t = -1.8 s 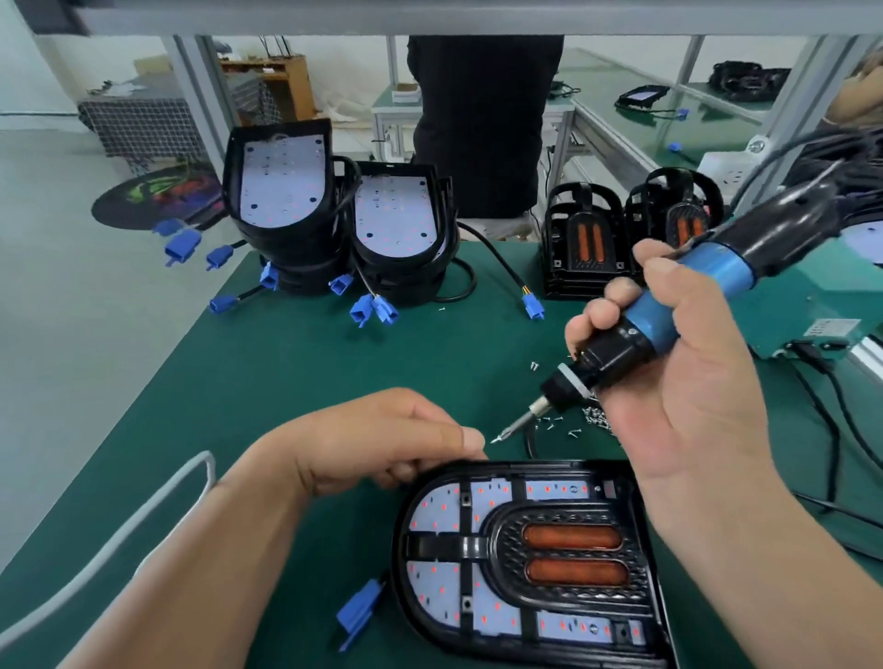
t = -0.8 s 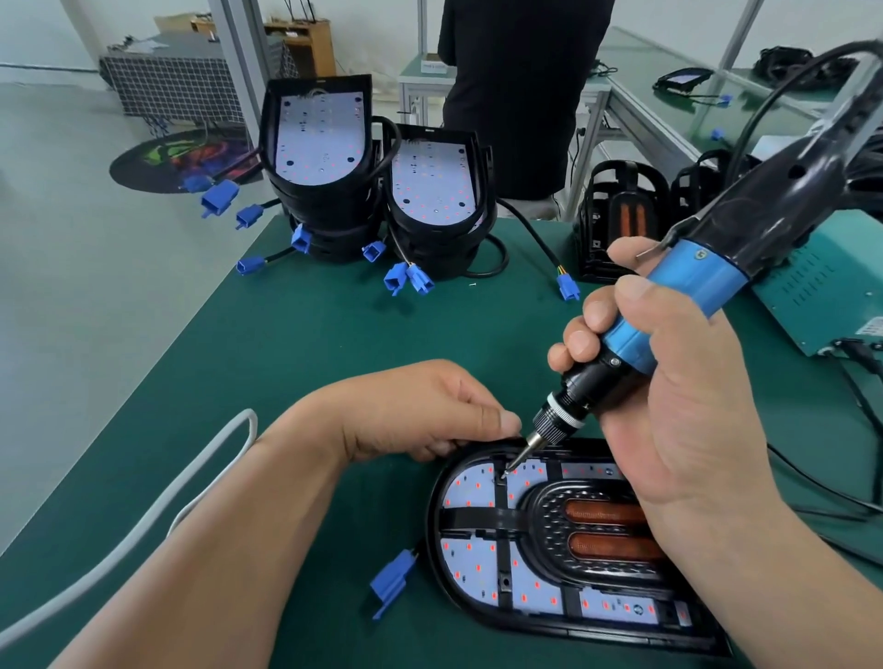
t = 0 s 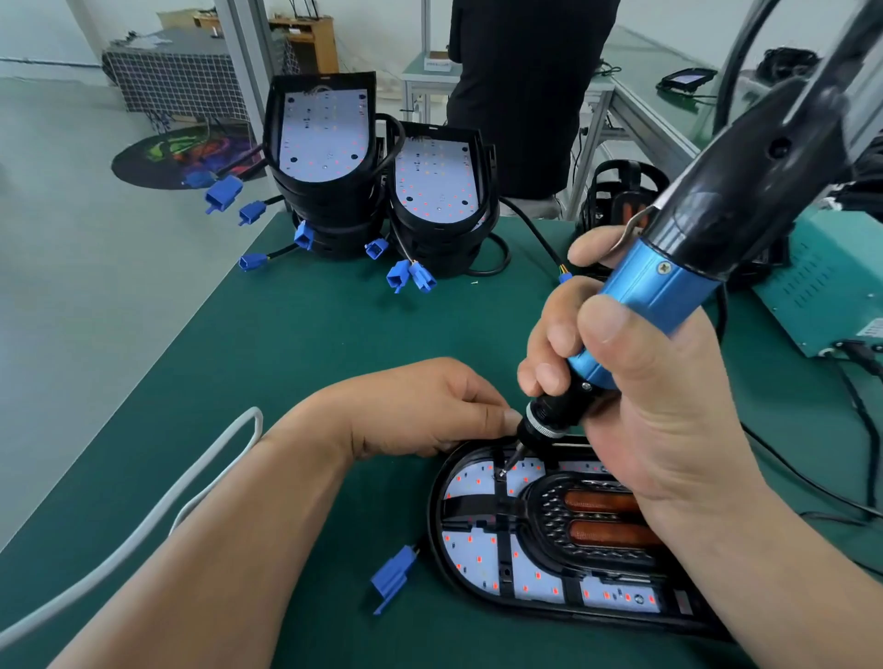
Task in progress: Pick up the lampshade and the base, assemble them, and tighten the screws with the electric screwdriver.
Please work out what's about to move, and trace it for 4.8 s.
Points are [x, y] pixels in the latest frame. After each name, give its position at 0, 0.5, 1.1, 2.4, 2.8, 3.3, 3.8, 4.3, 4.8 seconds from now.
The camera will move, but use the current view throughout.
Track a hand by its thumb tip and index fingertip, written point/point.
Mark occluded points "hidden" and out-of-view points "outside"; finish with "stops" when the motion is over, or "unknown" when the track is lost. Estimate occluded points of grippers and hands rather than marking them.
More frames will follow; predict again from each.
blue and black electric screwdriver: [646, 306] [626, 304] [745, 278] [761, 276] [764, 274] [757, 275] [756, 275] [741, 272] [739, 288]
left hand: [522, 422]/[482, 450] [510, 426]/[472, 445] [494, 378]/[511, 404] [517, 365]/[513, 370] [524, 387]/[534, 380] [525, 384]/[535, 382] [525, 386]/[534, 387] [526, 384]/[532, 380] [521, 368]/[520, 376]
right hand: [558, 305]/[565, 260] [549, 320]/[538, 278] [656, 310]/[657, 191] [714, 250]/[725, 216] [715, 249]/[726, 214] [707, 248]/[717, 214] [703, 248]/[716, 216] [715, 228]/[707, 227] [729, 238]/[705, 253]

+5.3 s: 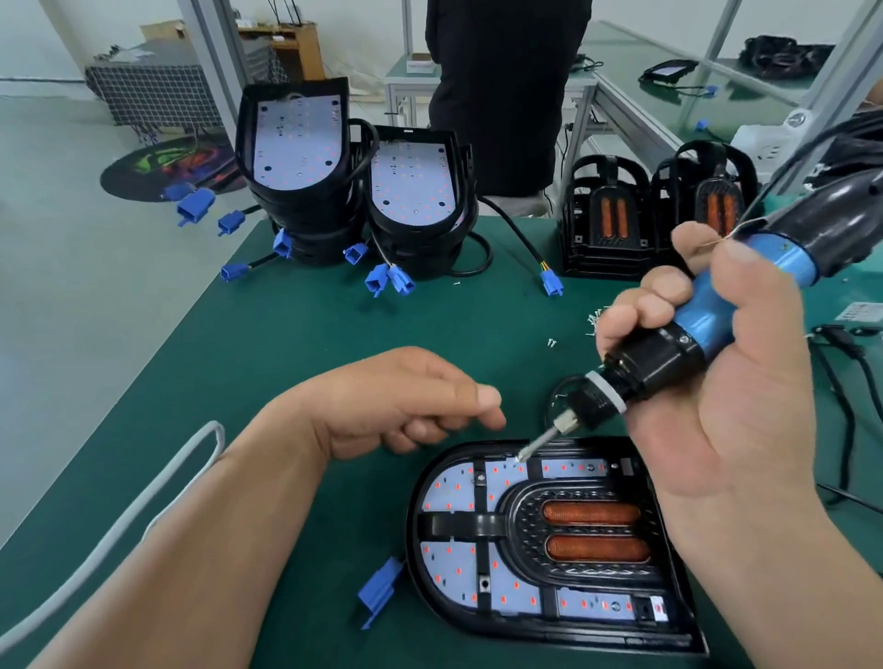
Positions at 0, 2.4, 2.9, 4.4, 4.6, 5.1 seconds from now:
blue and black electric screwdriver: [731, 301] [649, 386] [761, 297] [750, 285] [747, 286] [734, 281]
assembled lamp with orange reflectors: [549, 541] [537, 538] [546, 517] stops
small silver screw: [516, 462] [466, 588] hidden hidden hidden hidden
small silver screw: hidden hidden [479, 392] [520, 375] [521, 377] [523, 383]
left hand: [492, 405]/[492, 434] [502, 462]/[481, 474] [486, 379]/[507, 385] [511, 388]/[530, 380] [512, 393]/[529, 382] [513, 397]/[529, 387]
right hand: [704, 251]/[672, 241] [563, 428]/[526, 343] [721, 262]/[717, 233] [705, 250]/[714, 231] [703, 250]/[712, 230] [693, 242]/[696, 228]

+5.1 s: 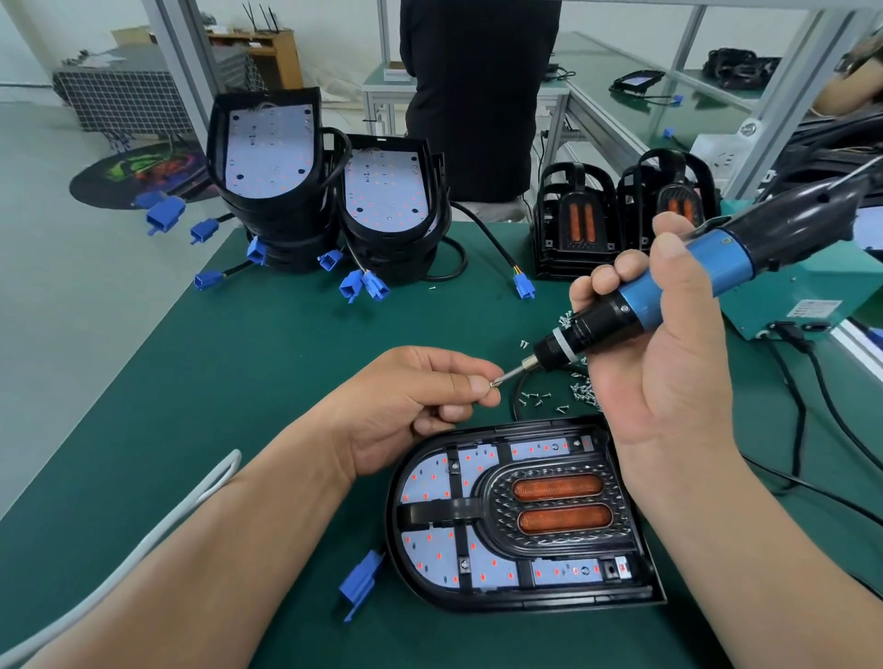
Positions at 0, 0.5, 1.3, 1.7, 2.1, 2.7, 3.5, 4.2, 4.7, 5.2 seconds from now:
blue and black electric screwdriver: [683, 281] [673, 282] [773, 293] [877, 336] [845, 349] [829, 359] [817, 380] [788, 343] [737, 352] [718, 378]
small silver screw: [494, 383] [499, 390] [554, 407] [622, 515] [626, 542] [630, 553] hidden hidden hidden hidden
left hand: [484, 397]/[500, 387] [487, 405]/[496, 386] [507, 432]/[510, 433] [502, 428]/[510, 432] [504, 426]/[508, 432] [506, 425]/[510, 432] [517, 424]/[514, 434] [520, 428]/[517, 436] [515, 433]/[515, 439] [535, 441]/[488, 459]
right hand: [645, 245]/[648, 232] [649, 241]/[639, 252] [740, 240]/[731, 244] [847, 303]/[809, 275] [799, 325]/[767, 294] [770, 352]/[738, 311] [750, 414]/[693, 363] [866, 301]/[705, 292] [718, 330]/[719, 349] [685, 373]/[729, 393]

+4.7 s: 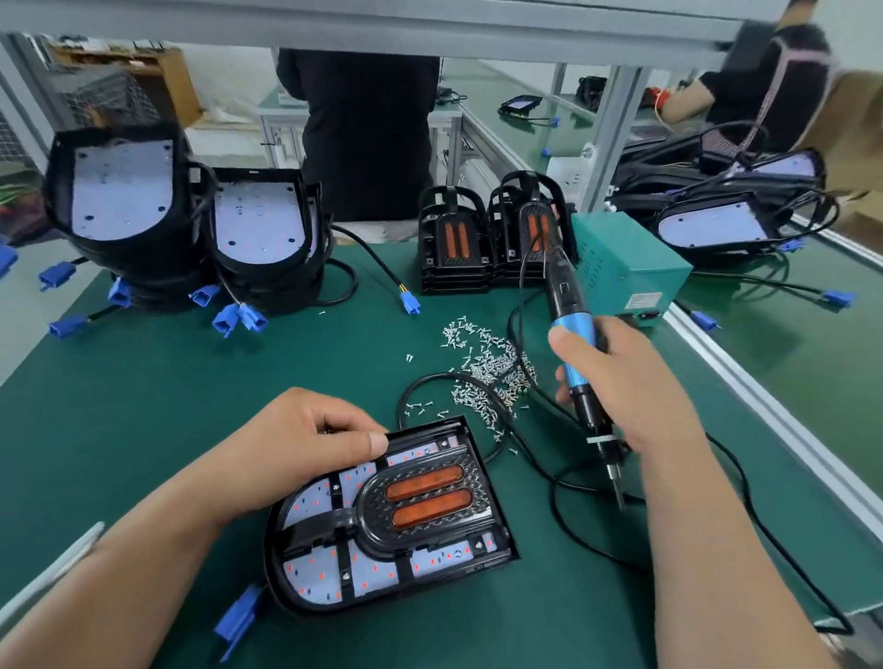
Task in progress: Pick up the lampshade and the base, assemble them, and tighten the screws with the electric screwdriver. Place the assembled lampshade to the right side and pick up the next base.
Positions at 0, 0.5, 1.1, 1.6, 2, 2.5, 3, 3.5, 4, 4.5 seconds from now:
blue and black electric screwdriver: [575, 345] [570, 369] [579, 372] stops
assembled lamp with orange reflectors: [390, 513] [389, 517] [363, 469] [359, 437] [368, 440] [384, 411] [458, 386] [779, 332] outside outside
left hand: [388, 444]/[390, 450] [398, 449]/[367, 472] [361, 408]/[356, 449] [343, 381]/[360, 422] [356, 369]/[383, 410] [354, 358]/[377, 375] [346, 338]/[382, 354] [351, 365]/[380, 386] stops
right hand: [554, 329]/[563, 344] [542, 367]/[579, 380] [554, 346]/[575, 327] [439, 424]/[433, 415] [452, 392]/[428, 380] [449, 351]/[386, 348] [497, 350]/[458, 337] [844, 307]/[800, 274] outside outside

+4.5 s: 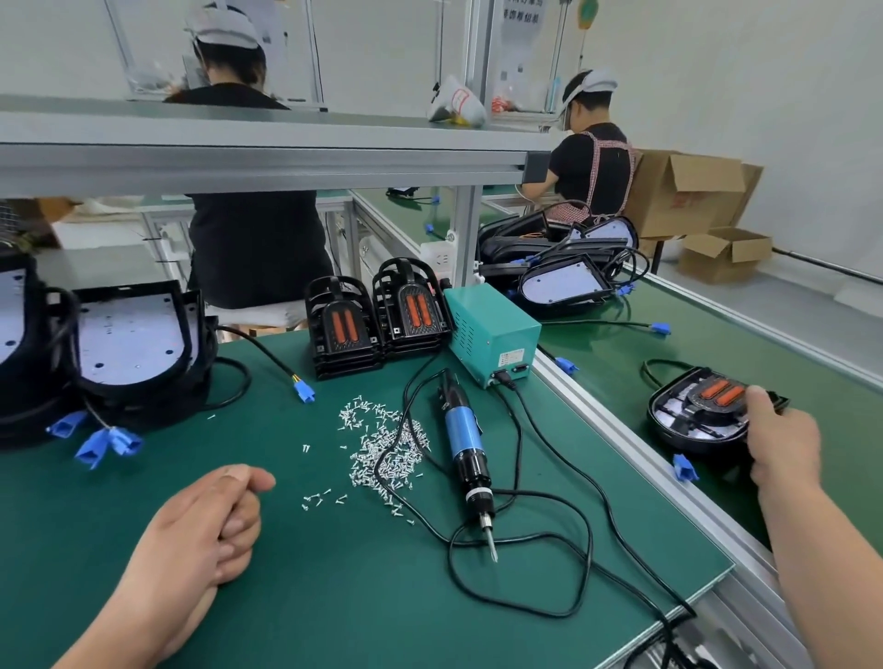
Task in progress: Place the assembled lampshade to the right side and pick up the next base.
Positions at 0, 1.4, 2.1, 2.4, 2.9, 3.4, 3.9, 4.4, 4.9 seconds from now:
black lamp base with white LED board: [131, 339] [131, 339] [124, 337] [136, 331] [137, 326] [169, 303] [213, 310] [236, 440] [219, 549]
left hand: [236, 472]/[265, 489] [190, 482]/[216, 477] [182, 479]/[207, 476] [159, 477]/[182, 471] [139, 477]/[162, 466] [134, 466]/[157, 453] [95, 469]/[102, 460] [141, 464]/[203, 462] [147, 541]/[148, 563]
right hand: [759, 388]/[748, 422] [206, 339]/[211, 354] [184, 328]/[203, 331] [197, 317]/[212, 321] [196, 316]/[198, 306] [233, 314]/[228, 303] [262, 328]/[262, 315] [296, 449]/[288, 438] [360, 358]/[357, 355]

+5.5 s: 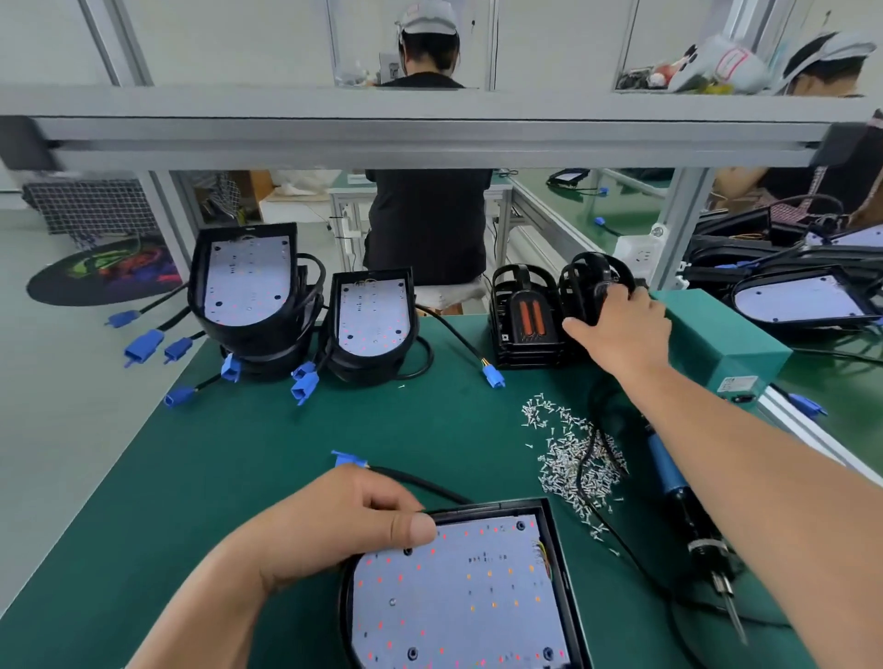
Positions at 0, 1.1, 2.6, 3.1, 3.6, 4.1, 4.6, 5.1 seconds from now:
blue and black electric screwdriver: [669, 469] [669, 469] [669, 469] [695, 472] [720, 411] [674, 377] [635, 391] [630, 392]
black lamp base with white LED board: [459, 596] [492, 579] [501, 602] stops
black lampshade with orange reflectors: [602, 297] [540, 461] [506, 581] stops
left hand: [436, 529]/[423, 541] [457, 493]/[408, 517] [469, 505]/[444, 542] [419, 478]/[448, 467] [444, 437]/[451, 453] [475, 466]/[488, 460] [486, 457]/[489, 460] [482, 469]/[488, 456]
right hand: [570, 320]/[619, 299] [580, 530]/[549, 449] [642, 432]/[677, 401] [655, 447]/[689, 455] [690, 371]/[659, 391] [663, 316]/[662, 329] [621, 338]/[621, 344] [618, 339]/[619, 344]

